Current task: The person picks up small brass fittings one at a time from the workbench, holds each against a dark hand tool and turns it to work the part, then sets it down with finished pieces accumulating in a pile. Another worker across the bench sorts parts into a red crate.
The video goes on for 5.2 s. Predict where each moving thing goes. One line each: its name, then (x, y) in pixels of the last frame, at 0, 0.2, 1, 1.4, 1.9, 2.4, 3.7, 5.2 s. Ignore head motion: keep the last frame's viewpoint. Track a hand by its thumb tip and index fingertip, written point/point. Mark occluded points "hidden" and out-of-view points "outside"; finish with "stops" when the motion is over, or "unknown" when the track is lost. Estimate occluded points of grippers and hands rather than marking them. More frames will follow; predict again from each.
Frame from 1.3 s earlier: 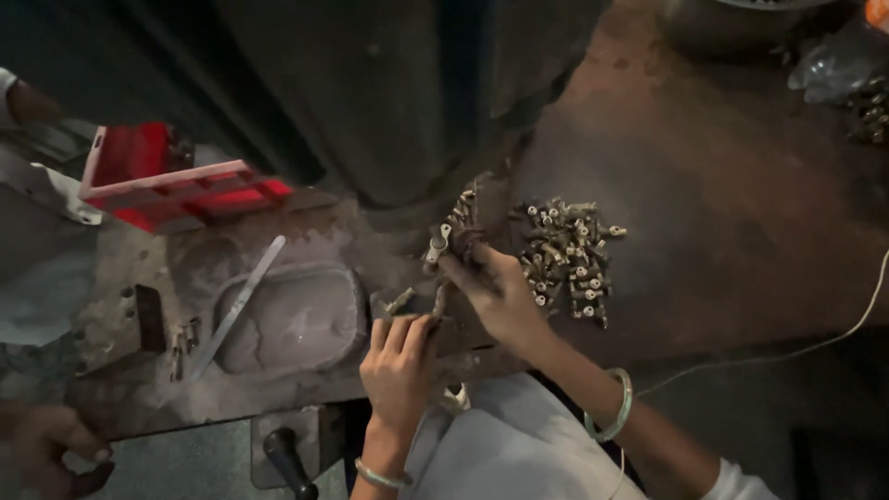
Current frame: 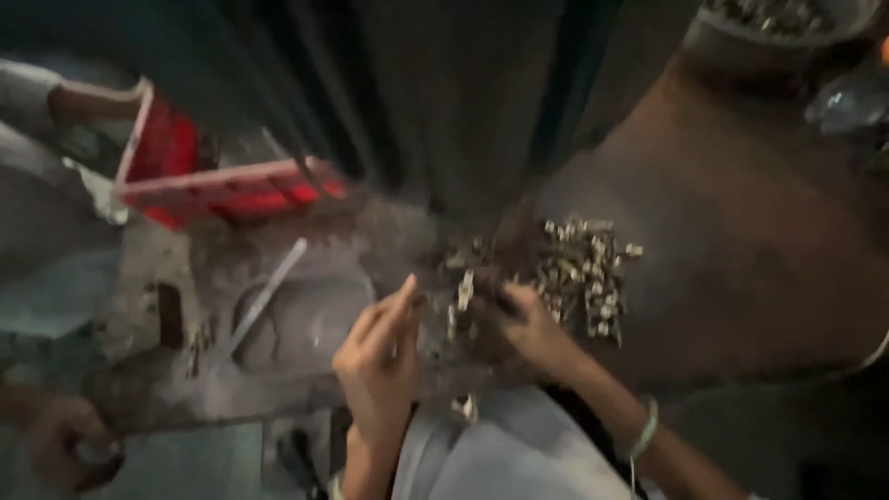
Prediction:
dark reddish cloth-like hand tool: (503, 299) (490, 270) (465, 307) (497, 265) (492, 266) (490, 264) (489, 247) (484, 259)
brass valve fitting: (465, 289) (464, 275) (443, 318) (472, 256) (461, 263) (457, 256) (463, 269) (455, 258)
left hand: (408, 312)/(408, 278) (411, 309)/(420, 273) (435, 340)/(425, 309) (457, 277)/(445, 250) (532, 344)/(537, 314) (542, 340)/(536, 316) (455, 377)/(471, 342) (349, 341)/(346, 329)
right hand: (474, 316)/(465, 296) (473, 294)/(467, 285) (489, 336)/(476, 318) (479, 287)/(473, 278) (462, 277)/(473, 271) (459, 275)/(467, 267) (477, 286)/(471, 291) (466, 278)/(457, 275)

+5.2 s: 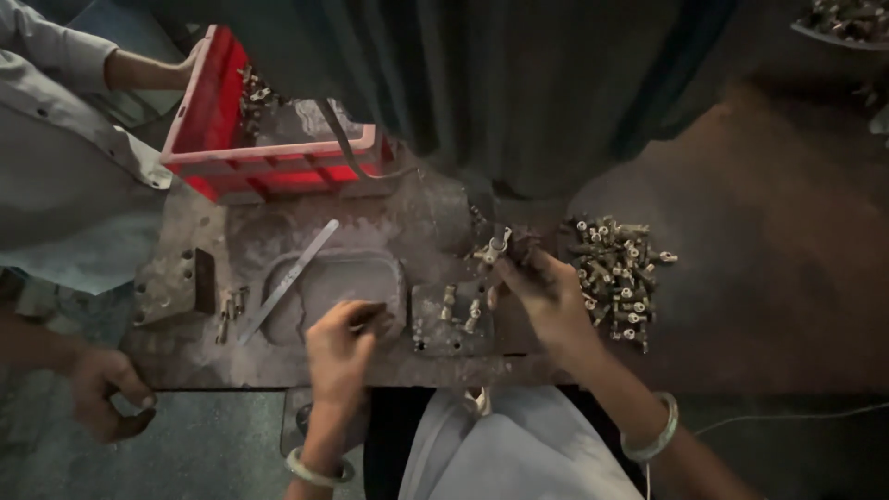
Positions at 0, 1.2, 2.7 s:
dark reddish cloth-like hand tool: (524, 250) (529, 263) (531, 389)
left hand: (382, 320)/(380, 308) (448, 316)/(446, 295) (450, 398)/(453, 380)
right hand: (504, 268)/(495, 264) (507, 270)/(494, 268) (525, 415)/(529, 397)

